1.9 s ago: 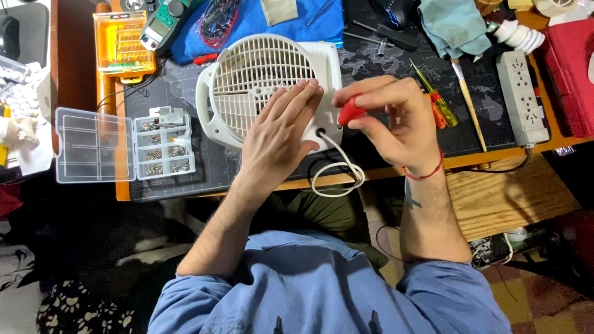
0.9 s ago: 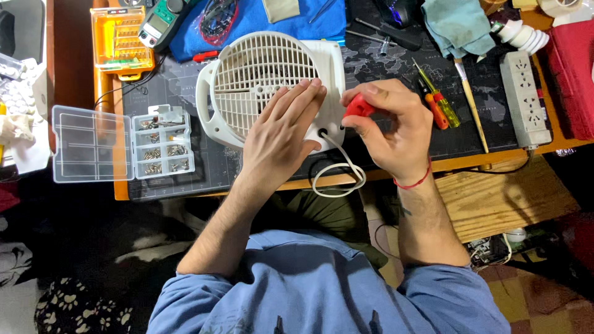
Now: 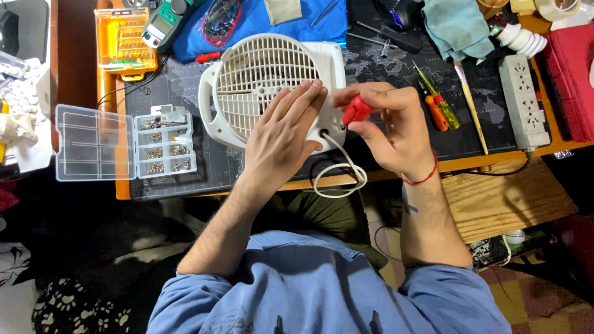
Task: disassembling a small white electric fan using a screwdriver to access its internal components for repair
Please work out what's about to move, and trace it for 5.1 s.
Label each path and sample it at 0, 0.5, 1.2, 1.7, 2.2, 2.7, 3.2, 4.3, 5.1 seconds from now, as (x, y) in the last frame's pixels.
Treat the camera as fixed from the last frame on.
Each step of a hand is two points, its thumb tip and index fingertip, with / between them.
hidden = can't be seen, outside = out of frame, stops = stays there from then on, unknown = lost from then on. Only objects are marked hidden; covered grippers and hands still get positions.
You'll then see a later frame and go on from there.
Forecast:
large red-handled screwdriver: (355, 111) (356, 111) (325, 105) (191, 119) (148, 120) (159, 121) (165, 102) (259, 96) (276, 105)
small metal screw: hidden hidden hidden hidden hidden hidden hidden (205, 125) (219, 125)
left hand: (317, 152)/(323, 91) (315, 152)/(321, 91) (267, 133)/(263, 112) (131, 138)/(129, 123) (159, 146)/(150, 124) (167, 146)/(157, 124) (178, 137)/(157, 122) (211, 124)/(206, 120) (219, 127)/(219, 121)
right hand: (344, 120)/(360, 90) (337, 123)/(359, 95) (335, 120)/(374, 76) (188, 132)/(195, 95) (147, 132)/(144, 106) (159, 135)/(156, 107) (166, 111)/(175, 79) (275, 98)/(291, 64) (291, 116)/(307, 71)

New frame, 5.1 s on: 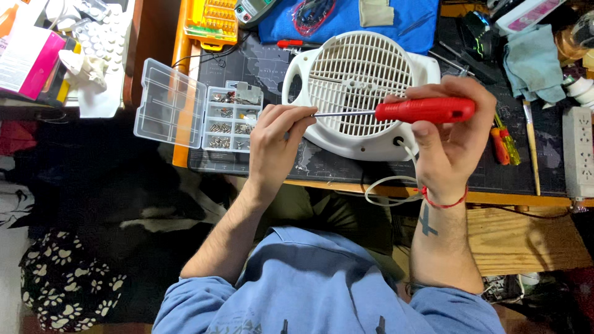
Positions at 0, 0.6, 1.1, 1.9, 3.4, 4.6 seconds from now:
large red-handled screwdriver: (403, 110) (408, 106) (423, 98) (374, 93) (304, 100) (278, 97)
small metal screw: (312, 115) (315, 116) (322, 112) (294, 113) (275, 115) (265, 113)
left hand: (311, 117)/(314, 111) (316, 118)/(317, 111) (283, 107)/(289, 78) (302, 145)/(295, 140) (289, 133)/(279, 106) (290, 136)/(279, 108)
right hand: (421, 124)/(448, 85) (406, 113)/(482, 73) (429, 102)/(511, 66) (370, 102)/(434, 52) (302, 114)/(307, 70) (291, 97)/(284, 87)

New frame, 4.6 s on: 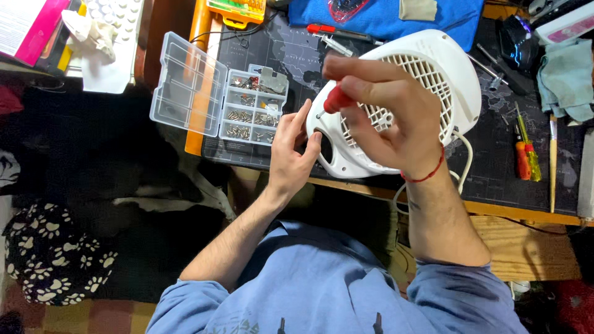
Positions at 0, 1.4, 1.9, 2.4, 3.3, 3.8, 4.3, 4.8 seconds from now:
large red-handled screwdriver: (336, 100) (340, 104) (344, 109) (344, 108) (343, 109) (353, 106) (348, 110) (353, 114)
right hand: (349, 101)/(348, 92) (352, 103)/(345, 98) (334, 114)/(354, 102) (340, 117)/(352, 105) (353, 115)/(353, 108) (340, 113)/(367, 92) (355, 118)/(357, 105) (336, 129)/(364, 109)

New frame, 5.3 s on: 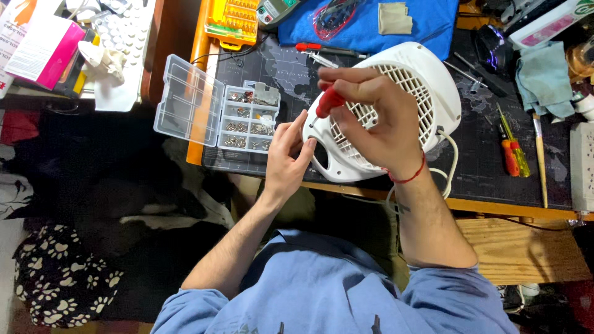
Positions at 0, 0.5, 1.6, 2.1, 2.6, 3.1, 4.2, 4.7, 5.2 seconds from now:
large red-handled screwdriver: (328, 103) (326, 107) (324, 108) (324, 105) (327, 105) (324, 112) (320, 115) (324, 119) (314, 123)
right hand: (335, 107)/(341, 95) (315, 114)/(333, 99) (325, 118)/(333, 106) (328, 110)/(335, 100) (314, 114)/(322, 89) (333, 111)/(311, 104) (321, 120)/(301, 97) (310, 127)/(314, 105) (308, 127)/(306, 109)

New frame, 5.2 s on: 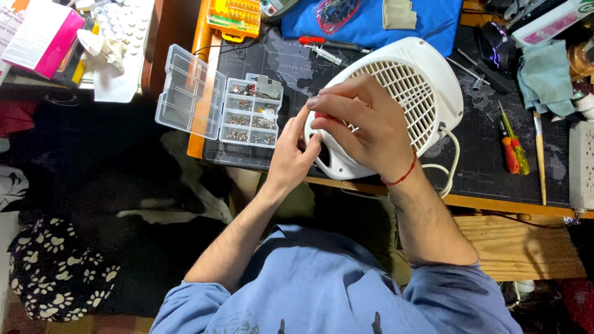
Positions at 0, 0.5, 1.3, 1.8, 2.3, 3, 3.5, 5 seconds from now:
large red-handled screwdriver: (321, 115) (321, 113) (318, 114) (322, 112) (330, 110) (380, 108) (375, 105) (295, 100)
left hand: (317, 135)/(311, 100) (318, 135)/(312, 100) (318, 136)/(312, 102) (319, 136)/(312, 100) (319, 133)/(309, 107) (318, 130)/(312, 103) (308, 138)/(299, 110) (251, 111)/(262, 92)
right hand: (315, 119)/(313, 101) (321, 111)/(310, 100) (318, 112)/(308, 106) (320, 108)/(310, 99) (327, 114)/(321, 90) (369, 119)/(391, 79) (365, 115)/(396, 82) (293, 111)/(295, 86)

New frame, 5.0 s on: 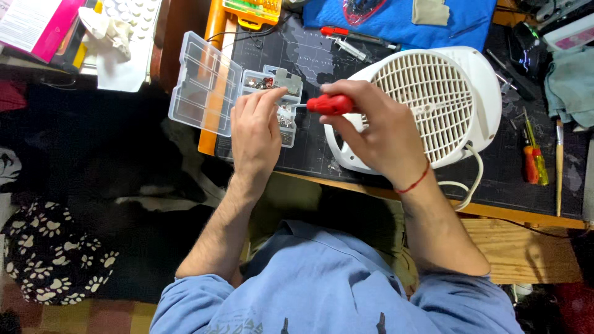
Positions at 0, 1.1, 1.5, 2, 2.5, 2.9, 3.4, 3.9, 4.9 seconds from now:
small white electric fan: (414, 109) (414, 109) (414, 109) (414, 109) (414, 109) (414, 109) (414, 109) (414, 109) (426, 113)
large red-handled screwdriver: (327, 105) (392, 91) (432, 108) (483, 134) (501, 143) (514, 144) (517, 132) (549, 127) outside
small metal screw: hidden (310, 98) (328, 103) (358, 117) (379, 118) (395, 121) (407, 120) (439, 106) (481, 109)
left hand: (271, 109)/(284, 89) (308, 106)/(314, 90) (323, 107)/(325, 103) (358, 120)/(362, 116) (376, 118)/(382, 115) (393, 121)/(397, 120) (406, 123)/(419, 115) (410, 132)/(413, 113) (431, 157)/(434, 143)
right hand: (324, 117)/(329, 89) (399, 103)/(427, 71) (442, 120)/(480, 90) (496, 152)/(536, 118) (515, 161)/(553, 128) (525, 163)/(565, 128) (521, 141)/(530, 112) (563, 138)/(569, 112) outside

